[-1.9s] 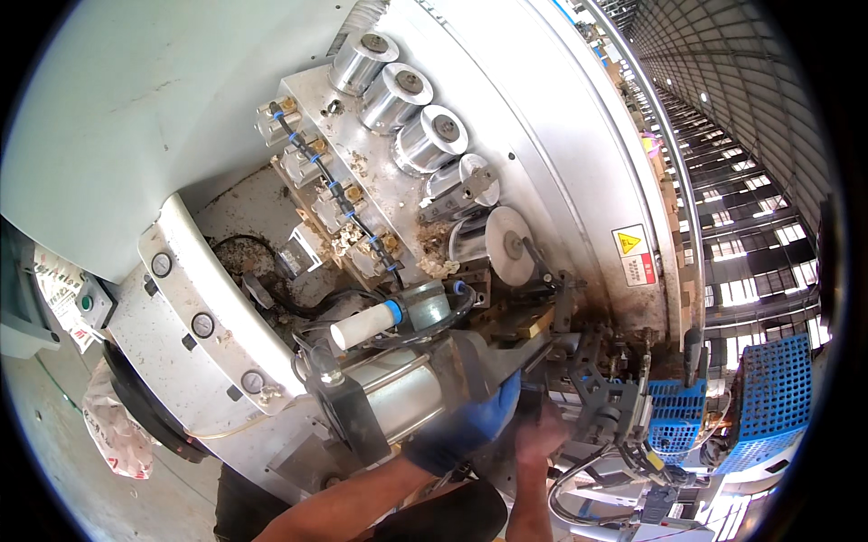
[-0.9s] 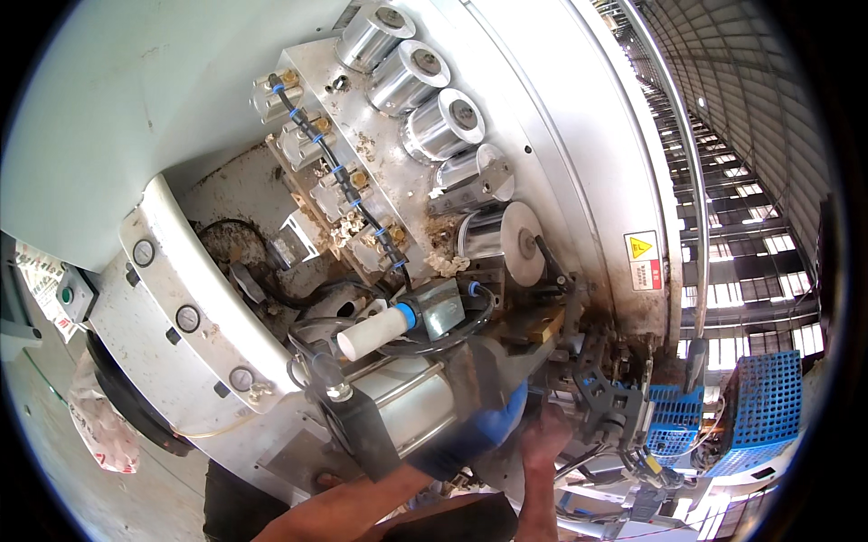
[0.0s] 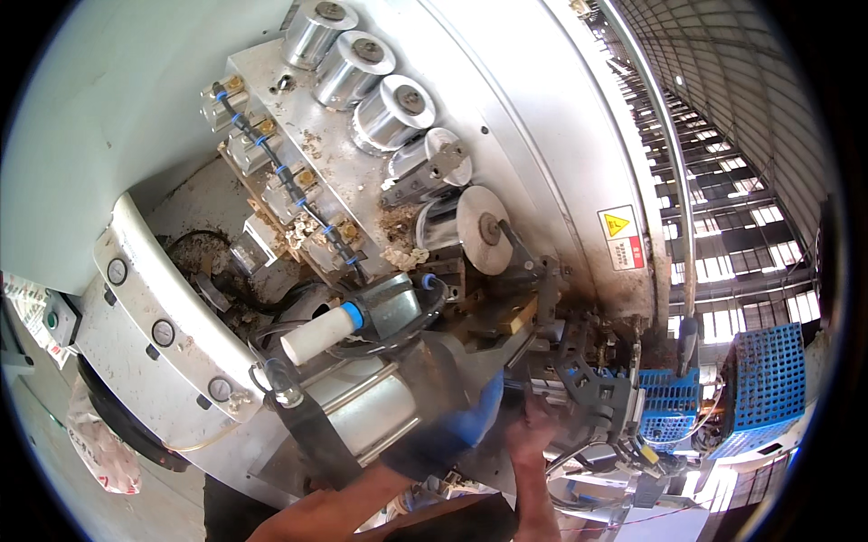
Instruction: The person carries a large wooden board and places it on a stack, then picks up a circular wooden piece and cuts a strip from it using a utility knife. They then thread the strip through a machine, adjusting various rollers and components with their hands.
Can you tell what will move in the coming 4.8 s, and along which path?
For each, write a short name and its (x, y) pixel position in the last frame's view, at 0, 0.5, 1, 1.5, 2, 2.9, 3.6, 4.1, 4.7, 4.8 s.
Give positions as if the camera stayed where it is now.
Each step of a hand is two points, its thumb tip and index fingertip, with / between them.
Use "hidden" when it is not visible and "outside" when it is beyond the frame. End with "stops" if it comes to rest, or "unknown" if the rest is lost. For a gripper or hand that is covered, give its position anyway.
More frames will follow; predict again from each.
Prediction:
long beige edge banding strip: hidden (533, 410) (532, 432) (532, 432) (532, 432) (532, 435) (519, 404) (526, 395) (523, 386) (524, 384)
left hand: (478, 399)/(483, 371) (482, 402)/(489, 364) (483, 387)/(491, 355) (487, 384)/(491, 354) (486, 389)/(494, 356) (486, 396)/(498, 361) (484, 390)/(491, 353) (481, 395)/(489, 366) stops
right hand: (524, 410)/(524, 382) (532, 458)/(534, 445) (580, 276)/(584, 261) (553, 263)/(550, 251) (559, 261)/(549, 250) (543, 460)/(545, 444) (517, 419)/(520, 417) (516, 414)/(514, 409) (513, 406)/(517, 399) (513, 403)/(518, 397)

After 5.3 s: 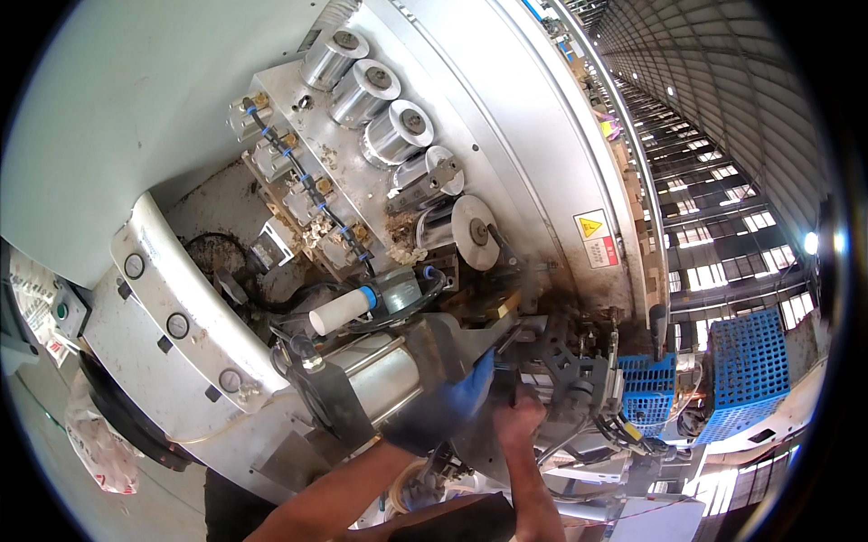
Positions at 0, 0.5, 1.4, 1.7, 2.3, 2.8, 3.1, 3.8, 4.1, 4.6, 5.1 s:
long beige edge banding strip: (519, 383) (502, 375) (537, 527) (508, 432) (522, 416) (495, 410) (497, 409) (514, 407) (508, 410) (505, 379) (512, 379)
left hand: (469, 387)/(482, 360) (467, 371)/(472, 342) (465, 357)/(465, 330) (456, 350)/(455, 328) (469, 353)/(471, 331) (473, 355)/(476, 334) (471, 355)/(476, 333) (471, 361)/(476, 336) (471, 365)/(475, 337) (469, 376)/(477, 347) (468, 383)/(473, 357)
right hand: (508, 394)/(511, 386) (491, 408)/(494, 392) (473, 386)/(474, 385) (467, 372)/(470, 366) (496, 456)/(503, 444) (519, 484)/(517, 491) (512, 492)/(511, 491) (518, 437)/(529, 421) (511, 434)/(524, 421) (499, 405)/(504, 399) (504, 394)/(508, 388)

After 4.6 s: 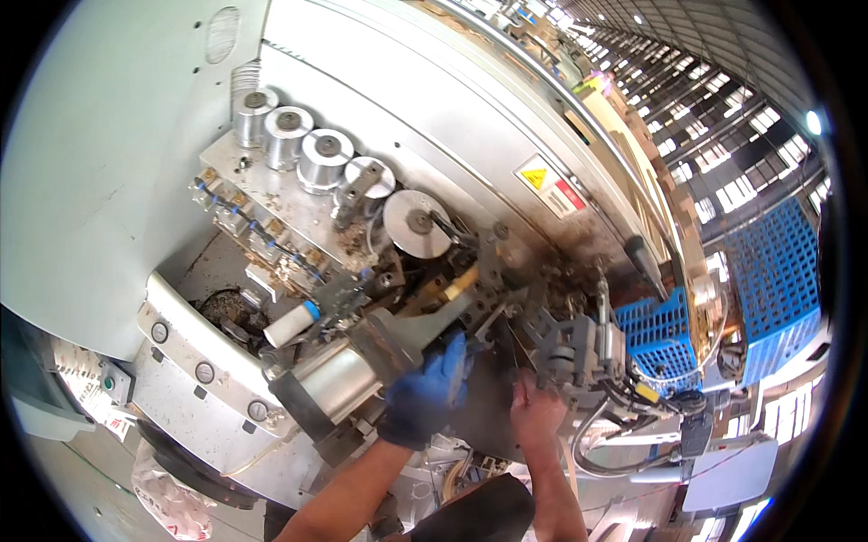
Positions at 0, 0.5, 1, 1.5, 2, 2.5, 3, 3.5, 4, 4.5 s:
long beige edge banding strip: (522, 359) (532, 356) (526, 355) (509, 360) (520, 369) (537, 391) stops
left hand: (463, 365)/(460, 334) (467, 372)/(464, 345) (464, 370)/(465, 341) (451, 352)/(442, 334) (444, 352)/(437, 335) (453, 374)/(453, 344) (404, 448)/(404, 427) (400, 443)/(399, 423) stops
right hand: (520, 387)/(525, 379) (525, 374)/(528, 367) (522, 384)/(524, 368) (509, 375)/(512, 357) (523, 377)/(524, 374) (477, 197)/(477, 190) (467, 182)/(467, 181) (493, 203)/(506, 208) (491, 202)/(502, 200) (456, 198)/(460, 187)

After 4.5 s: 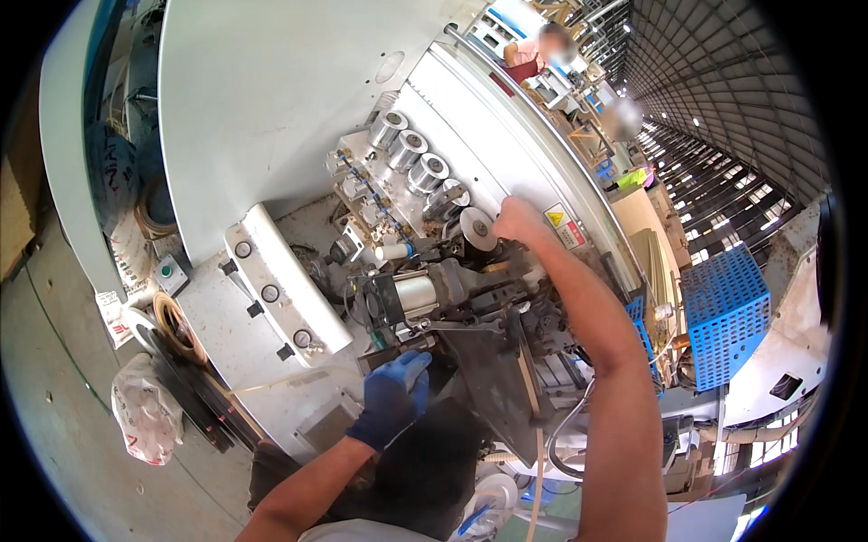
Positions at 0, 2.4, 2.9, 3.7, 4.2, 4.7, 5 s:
utility knife blade: hidden (312, 375) (312, 375) (355, 449) (507, 368) (461, 222) (453, 235)
right hand: (503, 224)/(507, 220) (390, 512)/(390, 509) (293, 381)/(302, 390) (350, 472)/(357, 463) (532, 399)/(529, 398) (482, 221)/(479, 224) (472, 226)/(474, 231)

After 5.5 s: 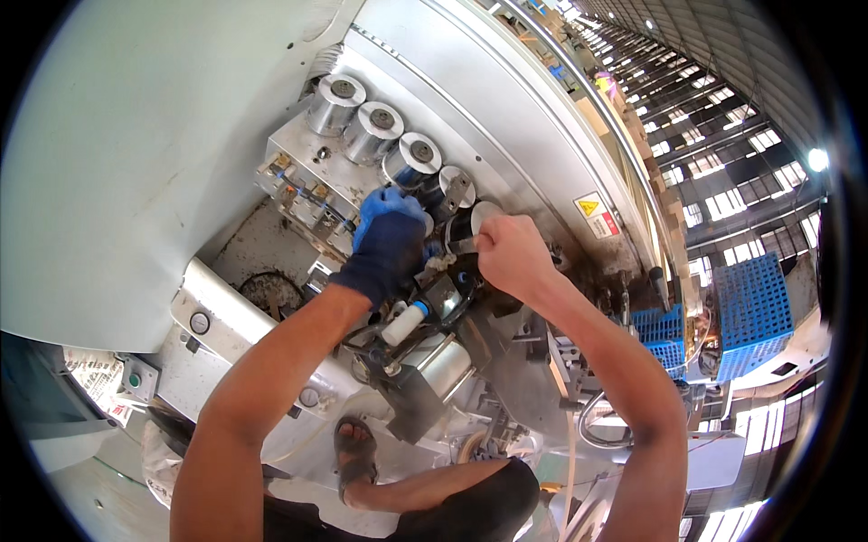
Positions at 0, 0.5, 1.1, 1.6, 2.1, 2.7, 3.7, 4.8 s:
utility knife blade: (462, 245) (470, 249) (468, 241) (496, 237) (506, 233) (495, 251) (462, 251) (466, 254)
clump of dried glue: (438, 262) (440, 256) (442, 249) (204, 348) (189, 449) hidden hidden hidden
left hand: (437, 251)/(414, 229) (433, 254)/(418, 241) (424, 254)/(420, 248) (190, 366)/(188, 350) (187, 461)/(188, 459) (355, 307)/(358, 282) (437, 243)/(428, 244) (447, 251)/(432, 248)
right hand: (480, 237)/(490, 246) (486, 243)/(497, 250) (492, 233)/(504, 242) (517, 235)/(517, 228) (531, 240)/(532, 235) (515, 249)/(516, 249) (474, 245)/(486, 253) (482, 245)/(488, 252)

